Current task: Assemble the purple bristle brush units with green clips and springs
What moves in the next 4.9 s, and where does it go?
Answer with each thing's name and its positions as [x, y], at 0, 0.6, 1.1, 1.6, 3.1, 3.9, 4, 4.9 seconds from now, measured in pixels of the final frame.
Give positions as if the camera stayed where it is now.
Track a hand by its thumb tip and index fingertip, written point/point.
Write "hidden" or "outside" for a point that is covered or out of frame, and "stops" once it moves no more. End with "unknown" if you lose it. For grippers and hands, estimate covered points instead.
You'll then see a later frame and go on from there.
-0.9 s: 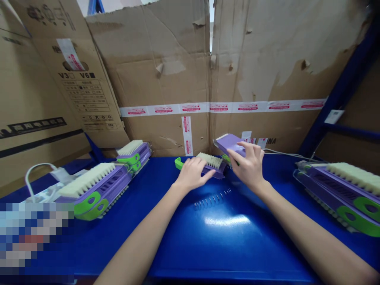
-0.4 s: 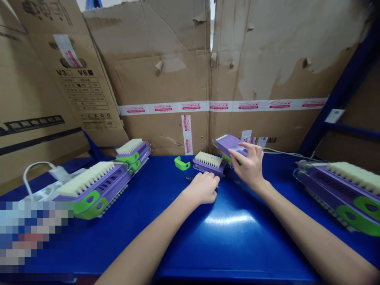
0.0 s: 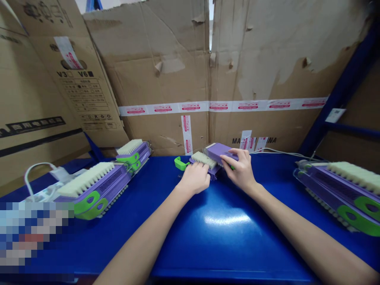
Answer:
purple bristle brush body: [205, 163] [204, 167] [204, 167] [195, 153] [261, 151] [272, 152] [274, 152] [280, 155]
purple bristle brush unit: [221, 154] [219, 160] [214, 157] stops
green U-shaped clip: [232, 166] [227, 167] [221, 167] stops
left hand: [206, 174]/[207, 172] [208, 173]/[196, 151] [210, 174]/[198, 153] [198, 153]/[183, 144] [202, 173]/[200, 157] stops
right hand: [224, 160]/[220, 156] [221, 161]/[217, 160] [215, 167]/[212, 161] [224, 156]/[220, 149] [258, 158]/[266, 154] [269, 158]/[270, 155] [271, 157]/[271, 154] [244, 159]/[240, 153]

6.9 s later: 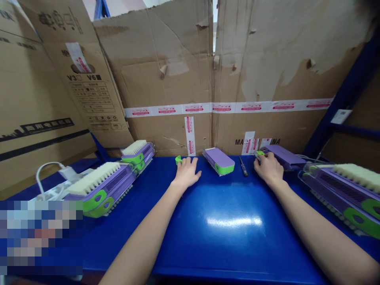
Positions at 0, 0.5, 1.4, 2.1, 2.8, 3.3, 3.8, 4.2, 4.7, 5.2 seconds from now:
green U-shaped clip: [178, 160] [178, 160] [178, 160] [185, 163] [188, 163] [191, 155] [212, 150] [242, 150] [246, 156] [247, 155]
metal coil spring: hidden [176, 195] [201, 182] [254, 160] hidden hidden [261, 165] stops
left hand: [200, 171]/[196, 160] [181, 185]/[181, 178] [211, 181]/[210, 169] [187, 165]/[180, 160] [188, 166]/[187, 163] [194, 160]/[192, 161] [215, 163]/[215, 163] [217, 165]/[215, 161] [212, 165]/[212, 161] [212, 166]/[212, 162]
right hand: [256, 159]/[257, 158] [256, 160]/[257, 157] [216, 173]/[208, 167] [253, 162]/[260, 164] [253, 156]/[257, 154] [233, 158]/[231, 151] [217, 161]/[214, 161] [246, 149]/[244, 150] [251, 160]/[247, 161] [251, 159]/[246, 157]

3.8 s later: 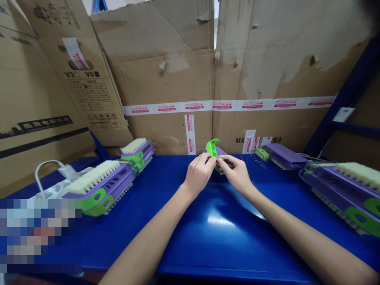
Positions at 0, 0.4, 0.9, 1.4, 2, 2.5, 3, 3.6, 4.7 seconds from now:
purple bristle brush unit: [220, 157] [220, 157] [220, 157] [220, 157] [220, 157] [210, 159] [202, 165] [200, 168] [189, 162]
green U-shaped clip: [212, 148] [242, 149] [246, 154] stops
cream roller in green holder: hidden hidden hidden hidden hidden [220, 153] [217, 163] [216, 170] [204, 161]
left hand: [215, 162]/[215, 162] [217, 164]/[216, 159] [213, 163]/[212, 160] [213, 165]/[212, 160] [214, 168]/[213, 163] [214, 164]/[203, 153] [208, 177]/[200, 160] [210, 181]/[208, 160] [201, 170]/[197, 151]
right hand: [217, 160]/[214, 159] [246, 147]/[244, 149] [252, 159]/[247, 159] [251, 158]/[247, 156] [247, 155]/[245, 150] [223, 162]/[222, 151] [217, 173]/[216, 154] [212, 180]/[210, 157] [220, 169]/[224, 158]

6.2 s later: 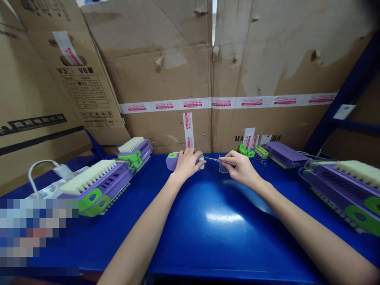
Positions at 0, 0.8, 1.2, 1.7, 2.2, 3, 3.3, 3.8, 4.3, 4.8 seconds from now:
small dark screwdriver: [220, 161] [218, 164] [217, 164] [217, 166] [216, 168] [239, 162] hidden hidden hidden hidden
cream roller in green holder: [202, 162] [202, 162] [202, 163] [201, 164] [201, 165] [209, 155] [214, 157] [227, 156] [225, 163] [223, 160]
left hand: [204, 161]/[202, 155] [204, 161]/[203, 155] [207, 162]/[202, 157] [201, 165]/[201, 160] [204, 163]/[202, 158] [208, 160]/[208, 157] [213, 159]/[214, 152] [202, 156]/[197, 151] [198, 161]/[197, 157] [199, 162]/[197, 157]
right hand: [223, 162]/[216, 161] [219, 166]/[211, 163] [220, 167]/[212, 162] [219, 169]/[210, 165] [217, 172]/[209, 162] [240, 164]/[240, 156] [223, 164]/[225, 149] [224, 157]/[226, 155] [221, 162]/[224, 160] [222, 161]/[223, 161]

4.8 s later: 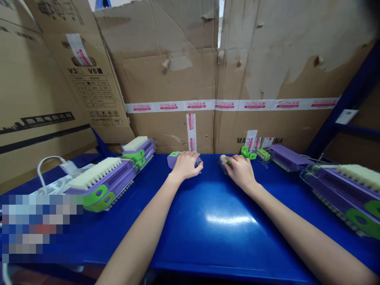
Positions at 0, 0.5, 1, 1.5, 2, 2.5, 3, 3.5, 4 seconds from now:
purple bristle brush unit: [184, 162] [185, 162] [184, 162] [184, 162] [184, 162] [184, 162] [185, 158] [206, 162] [212, 163]
clear plastic cap: [223, 164] [223, 162] [262, 152] [269, 162] [270, 164] [272, 165] stops
cream roller in green holder: [226, 161] [224, 163] [263, 152] [270, 162] [270, 163] [271, 164] stops
green U-shaped clip: [175, 154] [175, 154] [174, 154] [174, 154] [174, 155] [174, 154] [183, 155] [191, 156] [200, 157]
left hand: [201, 163]/[200, 157] [202, 163]/[200, 156] [202, 163]/[200, 156] [202, 163]/[200, 156] [202, 163]/[200, 156] [200, 163]/[200, 155] [194, 159]/[185, 150] [204, 166]/[202, 153] [203, 161]/[199, 153]
right hand: [225, 162]/[225, 162] [224, 167]/[223, 165] [264, 152]/[265, 153] [269, 161]/[276, 161] [270, 163]/[276, 163] [261, 153]/[265, 155] [232, 163]/[234, 164] [222, 169]/[223, 155] [223, 170]/[225, 151]

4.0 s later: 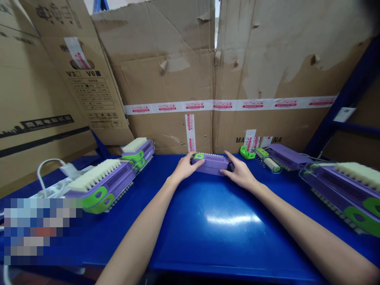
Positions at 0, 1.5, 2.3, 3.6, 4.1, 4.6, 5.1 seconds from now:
green U-shaped clip: [199, 157] [199, 173] [199, 175] [183, 162] [191, 163] [181, 162] [182, 162]
left hand: [202, 161]/[198, 153] [199, 177]/[200, 159] [198, 179]/[202, 161] [188, 165]/[185, 157] [196, 169]/[196, 167] [192, 166]/[187, 162] [184, 151]/[182, 150]
right hand: [222, 169]/[223, 151] [221, 177]/[221, 165] [217, 178]/[216, 158] [219, 176]/[219, 156] [220, 175]/[219, 156] [221, 174]/[221, 155] [220, 173]/[221, 155]

